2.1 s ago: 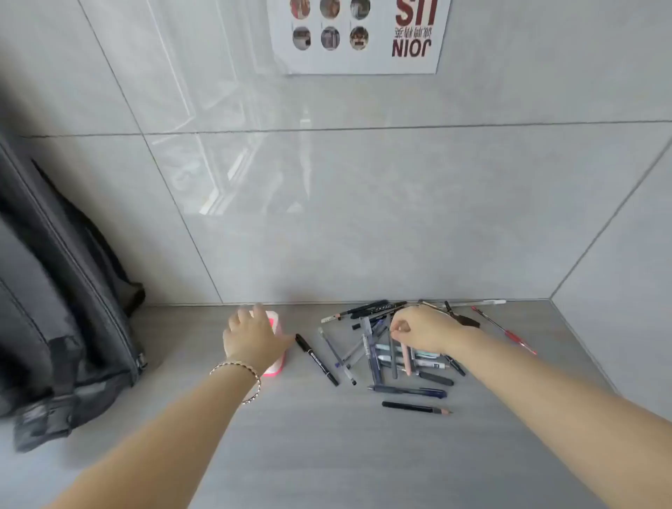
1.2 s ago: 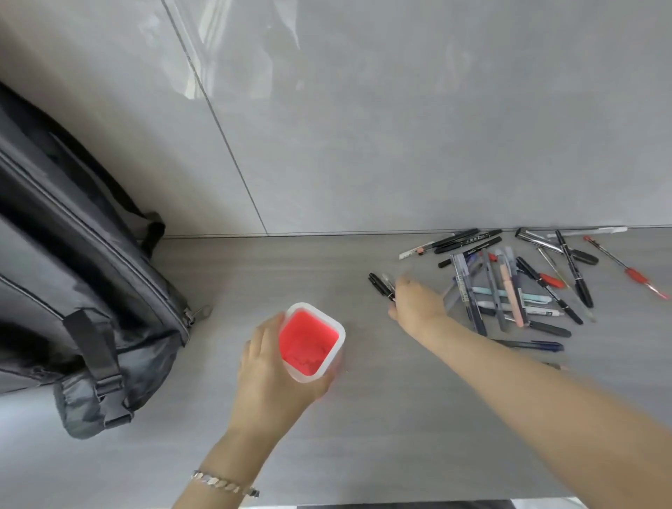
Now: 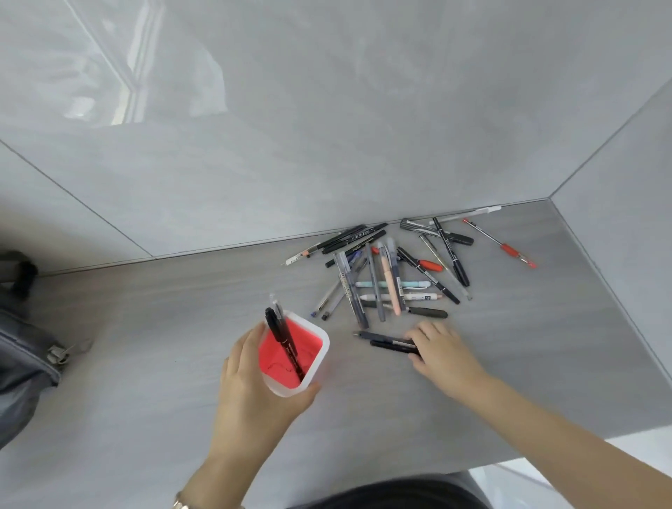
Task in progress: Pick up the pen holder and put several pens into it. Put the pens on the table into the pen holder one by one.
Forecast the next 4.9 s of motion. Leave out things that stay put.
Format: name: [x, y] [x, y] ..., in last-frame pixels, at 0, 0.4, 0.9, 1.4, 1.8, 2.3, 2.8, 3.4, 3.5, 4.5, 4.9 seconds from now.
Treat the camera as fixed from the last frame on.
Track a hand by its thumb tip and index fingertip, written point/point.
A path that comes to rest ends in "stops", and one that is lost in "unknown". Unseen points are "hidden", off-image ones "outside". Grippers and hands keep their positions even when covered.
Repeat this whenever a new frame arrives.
white and pink pen holder: [293, 355] [297, 364] [310, 353] [446, 305] [464, 295] [402, 322] [438, 326] [463, 306] [461, 308] [397, 337] [405, 341]
black marker and clear pen: [285, 338] [287, 349] [297, 331] [445, 274] [463, 263] [391, 292] hidden hidden hidden hidden hidden
navy pen and black pen: [391, 342] [362, 340] [320, 343] [472, 301] [491, 290] [420, 315] [453, 317] [489, 304] [485, 304] hidden hidden
pair of translucent gray pens: [351, 289] [351, 289] [351, 289] [351, 289] [355, 301] [346, 289] [421, 299] [443, 295] [439, 296] hidden hidden
peach pen and gray pen: [384, 279] [384, 279] [384, 279] [384, 279] [384, 279] [384, 279] [384, 279] [389, 290] [391, 288] [362, 285] [382, 309]
left hand: [322, 386]/[279, 317] [321, 397]/[275, 326] [343, 381]/[298, 320] [357, 283]/[332, 262] [343, 265]/[340, 272] [341, 267]/[344, 275] [428, 298]/[433, 274] [394, 263]/[385, 267] [394, 266]/[388, 267] [369, 272]/[365, 253] [398, 317]/[399, 266]
right hand: [413, 368]/[410, 348] [388, 336]/[371, 334] [350, 361]/[341, 296] [423, 338]/[455, 285] [440, 332]/[478, 278] [387, 366]/[411, 296] [412, 370]/[444, 296] [445, 346]/[477, 286] [443, 346]/[475, 285] [381, 384]/[401, 307] [385, 388]/[403, 308]

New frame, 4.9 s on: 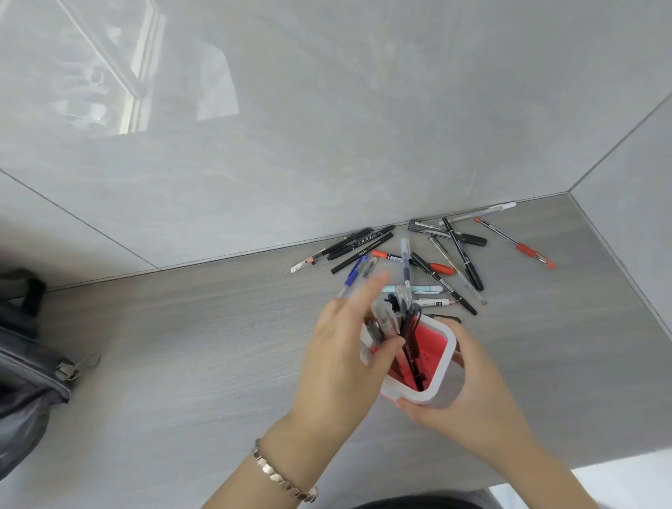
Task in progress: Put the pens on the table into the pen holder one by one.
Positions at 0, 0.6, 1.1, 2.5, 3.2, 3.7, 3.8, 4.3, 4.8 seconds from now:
white and pink pen holder: [414, 359] [450, 317] [446, 317] [394, 378] [398, 384] [410, 385] [410, 385] [465, 362] [450, 368]
peach pen and gray pen: [386, 331] [429, 310] [426, 316] [379, 373] [387, 378] [413, 365] [418, 363] [443, 350] [425, 356]
slim black pen: [338, 246] [342, 242] [337, 255] [320, 306] [387, 305] [393, 360] hidden hidden hidden
blue-capped pen and clear pen: [358, 274] [358, 274] [358, 274] [358, 274] [358, 274] [358, 274] [358, 274] [355, 280] [339, 312]
left hand: [405, 336]/[404, 286] [333, 250]/[326, 237] [324, 264]/[316, 264] [310, 335]/[339, 313] [373, 342]/[389, 312] [402, 365]/[405, 353] [385, 378]/[401, 354] [348, 299]/[335, 285] [322, 322]/[315, 320]
right hand: [393, 410]/[411, 323] [429, 360]/[457, 290] [429, 362]/[453, 289] [376, 423]/[399, 347] [381, 421]/[402, 354] [379, 422]/[401, 350] [380, 422]/[402, 352] [439, 401]/[476, 339] [432, 407]/[457, 344]

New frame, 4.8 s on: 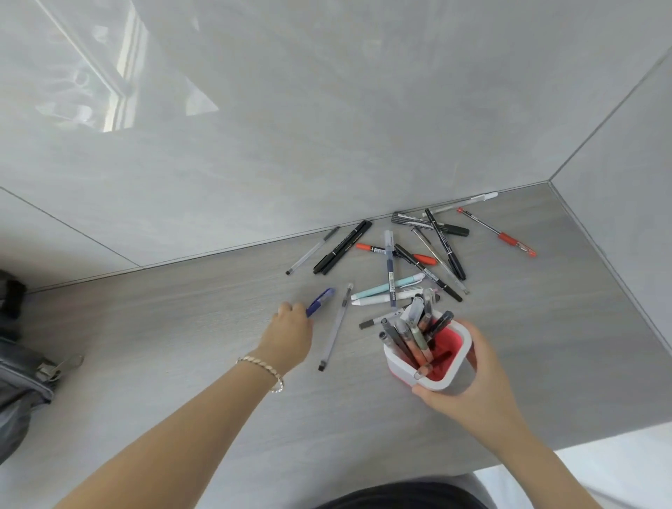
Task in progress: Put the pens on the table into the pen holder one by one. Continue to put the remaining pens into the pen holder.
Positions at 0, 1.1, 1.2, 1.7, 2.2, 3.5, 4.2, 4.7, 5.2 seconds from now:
white and pink pen holder: [428, 355] [388, 367] [389, 366] [395, 368] [377, 364] [294, 333] [288, 331] [296, 329] [296, 330]
blue-capped pen and clear pen: [322, 305] [357, 337] [354, 354] [359, 363] [362, 373] [296, 333] stops
white pen and gray-grip pen: [388, 306] [388, 306] [388, 306] [388, 306] [401, 303] [286, 324] [255, 317] [264, 306] [275, 307]
pair of black markers: [343, 247] [343, 247] [343, 247] [343, 247] [343, 247] [343, 247] [343, 247] [342, 247] [343, 203]
left hand: [306, 316]/[299, 314] [373, 352]/[378, 335] [375, 360]/[374, 324] [404, 342]/[397, 309] [380, 406]/[372, 295] [326, 364]/[268, 285] [318, 362]/[274, 286] [317, 367]/[273, 288] [317, 369]/[278, 295]
right hand: [412, 394]/[435, 331] [356, 404]/[369, 335] [356, 399]/[367, 335] [359, 402]/[379, 336] [418, 309]/[407, 280] [310, 297]/[310, 295] [281, 346]/[288, 290] [334, 258]/[316, 254] [341, 199]/[329, 193]

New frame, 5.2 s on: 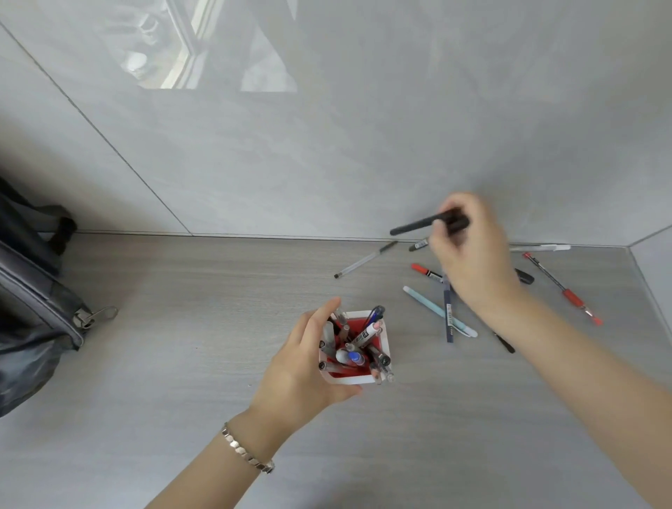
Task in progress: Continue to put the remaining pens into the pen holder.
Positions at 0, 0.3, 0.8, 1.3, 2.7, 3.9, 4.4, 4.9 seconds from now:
white and pink pen holder: [355, 347] [355, 350] [355, 354] [354, 352] [354, 348] [367, 363] [356, 358] [361, 356]
blue-capped pen and clear pen: [355, 357] [355, 356] [357, 358] [347, 373] [350, 378] hidden [350, 368] [355, 374]
white pen and gray-grip pen: [368, 331] [372, 339] [363, 347] [370, 340] [369, 328] hidden [371, 342] [371, 345]
pair of black markers: [433, 227] [458, 318] [378, 302] [402, 355] [335, 329] hidden [337, 327] [339, 330]
clear pen with black cap: [365, 259] [365, 259] [365, 259] [365, 259] [429, 259] [493, 298] [407, 346] [383, 359]
navy pen with frosted cap: [448, 310] [448, 310] [448, 310] [448, 310] [448, 310] [463, 308] [399, 330] [383, 344]
left hand: [364, 392]/[349, 307] [370, 392]/[348, 310] [374, 395]/[345, 305] [371, 394]/[346, 308] [368, 388]/[348, 305] [362, 318]/[372, 308] [376, 396]/[338, 299] [370, 391]/[354, 298]
right hand: [437, 223]/[428, 215] [466, 287]/[480, 289] [369, 294]/[365, 294] [407, 348]/[400, 351] [431, 261]/[417, 246] [461, 293]/[471, 277] [390, 332]/[408, 293] [404, 339]/[399, 307]

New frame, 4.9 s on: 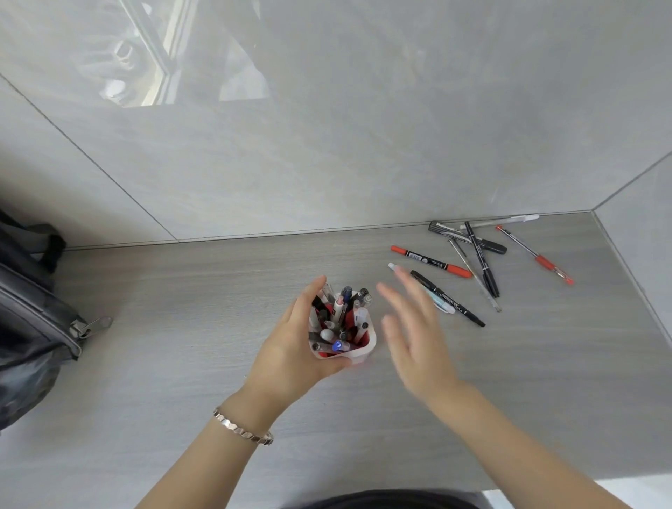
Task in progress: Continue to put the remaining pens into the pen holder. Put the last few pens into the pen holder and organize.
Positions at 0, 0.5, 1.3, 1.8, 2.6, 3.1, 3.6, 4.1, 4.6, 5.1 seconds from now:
blue-capped pen and clear pen: [338, 346] [338, 346] [336, 346] [337, 345] [340, 346] [336, 347] [335, 349] [341, 331] [334, 317] [330, 327]
light blue pen: [430, 296] [430, 296] [484, 298] [368, 304] [351, 312] hidden hidden hidden hidden hidden
black twin-tip marker: [447, 298] [432, 283] [519, 291] [394, 287] hidden hidden hidden hidden hidden hidden
red marker: [430, 261] [430, 261] [430, 261] [430, 261] [430, 261] [430, 261] [426, 262] [412, 279] [384, 324] [362, 334]
clear gel pen: [475, 274] [475, 274] [475, 274] [475, 274] [475, 274] [475, 274] [470, 238] [447, 288] hidden hidden
left hand: [355, 362]/[330, 276] [354, 364]/[329, 279] [353, 364]/[328, 280] [353, 364]/[322, 277] [352, 365]/[322, 280] [352, 364]/[327, 280] [353, 363]/[328, 282] [367, 343]/[340, 275] [355, 317]/[346, 272] [348, 334]/[332, 272]
right hand: [380, 309]/[374, 281] [432, 288]/[429, 277] [501, 247]/[492, 255] [373, 275]/[369, 274] [372, 336]/[351, 315] [463, 288]/[453, 272] [459, 254]/[455, 251] [431, 288]/[438, 286] [406, 311]/[412, 316] [400, 318]/[387, 282]

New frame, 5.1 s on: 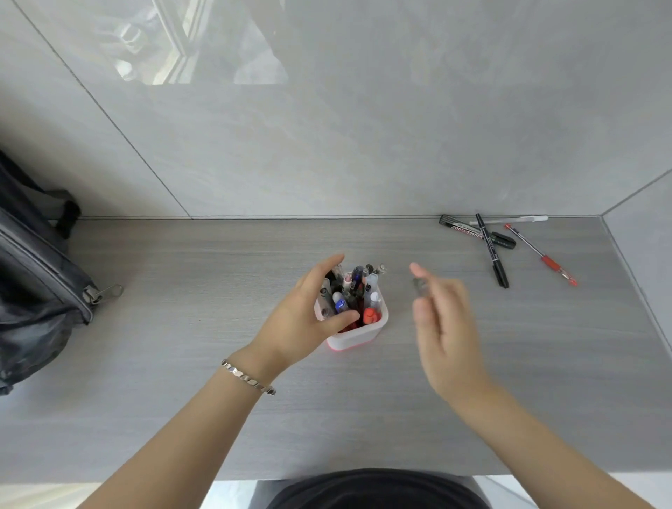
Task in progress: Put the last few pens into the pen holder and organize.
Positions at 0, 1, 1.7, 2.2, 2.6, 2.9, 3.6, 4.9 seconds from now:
white and pink pen holder: [353, 317] [359, 307] [395, 267] [353, 297] [358, 309] [357, 310] [360, 309] [354, 307]
blue-capped pen and clear pen: [340, 305] [344, 318] [379, 279] [337, 304] hidden hidden hidden hidden
red marker: [371, 315] [362, 319] [395, 279] [350, 305] [343, 305] [337, 305] hidden [338, 297]
clear gel pen: [421, 287] [398, 292] [474, 222] hidden hidden hidden hidden hidden
thick black whiteboard marker: [477, 231] [477, 231] [468, 234] [475, 302] [402, 275] [377, 275] [360, 274] hidden
black twin-tip marker: [492, 251] [492, 251] [486, 232] [540, 278] [440, 247] [394, 256] [380, 257] [404, 306]
left hand: [357, 313]/[346, 253] [366, 338]/[346, 256] [398, 298]/[394, 222] [356, 322]/[357, 245] [361, 293]/[365, 286] [366, 295]/[366, 289] [361, 292]/[361, 287] [362, 293]/[347, 248]
right hand: [412, 298]/[401, 264] [402, 304]/[386, 289] [484, 257]/[494, 253] [482, 311]/[486, 301] [411, 272]/[416, 263] [371, 267]/[379, 245] [356, 260]/[350, 240] [402, 304]/[389, 296]

